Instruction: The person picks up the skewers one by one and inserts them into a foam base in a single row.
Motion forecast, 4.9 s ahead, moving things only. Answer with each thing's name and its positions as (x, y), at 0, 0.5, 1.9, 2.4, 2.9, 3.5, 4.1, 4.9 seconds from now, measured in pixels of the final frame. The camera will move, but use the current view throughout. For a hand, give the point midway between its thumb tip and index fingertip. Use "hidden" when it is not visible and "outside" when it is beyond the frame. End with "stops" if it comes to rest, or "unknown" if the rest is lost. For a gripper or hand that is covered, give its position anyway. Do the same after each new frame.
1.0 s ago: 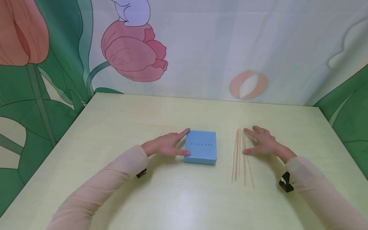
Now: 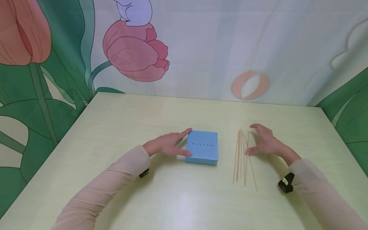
thin wooden skewer: (247, 158) (250, 159) (242, 126) (231, 116) (218, 115) (206, 116) (199, 119) (195, 126)
right hand: (243, 137) (246, 131) (237, 121) (225, 116) (214, 115) (203, 115) (196, 118) (195, 125)

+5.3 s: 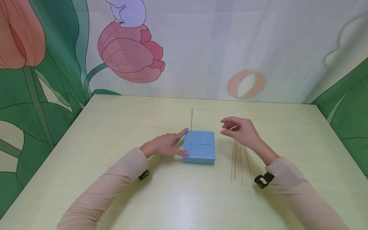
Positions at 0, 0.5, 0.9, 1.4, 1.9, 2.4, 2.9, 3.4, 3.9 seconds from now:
thin wooden skewer: (247, 160) (247, 160) (247, 160) (252, 161) (251, 159) (253, 155) (251, 147) (242, 126) (219, 118)
right hand: (218, 127) (234, 140) (237, 139) (236, 140) (238, 138) (247, 125) (248, 118) (235, 121) (213, 120)

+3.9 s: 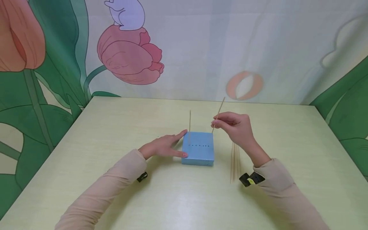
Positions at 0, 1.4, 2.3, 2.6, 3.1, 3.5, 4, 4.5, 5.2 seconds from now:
thin wooden skewer: (217, 119) (193, 127) stops
thin wooden skewer: (240, 160) (240, 160) (240, 160) (240, 160) (240, 160) (241, 159) (243, 159) (244, 160) (244, 134)
right hand: (212, 121) (191, 129) (227, 133) (232, 135) (233, 138) (235, 138) (236, 137) (237, 138) (239, 124)

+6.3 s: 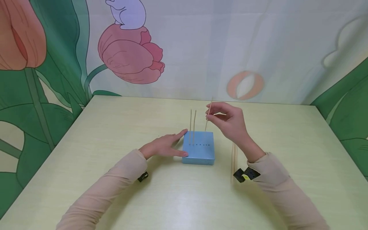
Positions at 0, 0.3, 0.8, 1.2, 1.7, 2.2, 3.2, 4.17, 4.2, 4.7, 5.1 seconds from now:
thin wooden skewer: (208, 118) (201, 120) (198, 127) stops
thin wooden skewer: hidden hidden hidden hidden hidden (237, 154) (237, 153) (240, 145) (240, 144) (239, 126) (226, 123)
right hand: (205, 113) (199, 113) (195, 121) (201, 124) (224, 130) (232, 133) (233, 135) (239, 119) (240, 118) (235, 116) (224, 113)

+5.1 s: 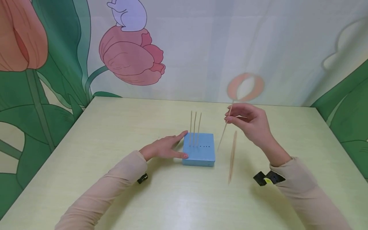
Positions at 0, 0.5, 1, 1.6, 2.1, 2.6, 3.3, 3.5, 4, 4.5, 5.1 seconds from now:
thin wooden skewer: (226, 125) (209, 120) (205, 123) (202, 129) stops
thin wooden skewer: hidden hidden hidden hidden hidden (234, 155) (234, 155) (235, 155) (236, 151) (240, 130) (227, 121)
right hand: (224, 115) (207, 114) (203, 115) (200, 123) (221, 125) (230, 133) (230, 138) (231, 137) (236, 129) (237, 117) (223, 119)

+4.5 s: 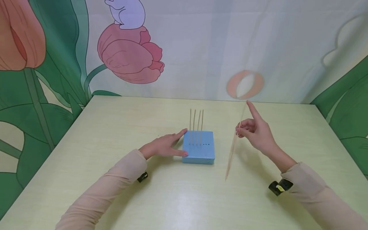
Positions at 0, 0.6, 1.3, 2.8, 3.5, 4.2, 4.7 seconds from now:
thin wooden skewer: (239, 128) (227, 118) (209, 121) (206, 126) stops
right hand: (237, 115) (222, 117) (205, 119) (202, 126) (225, 127) (231, 134) (231, 135)

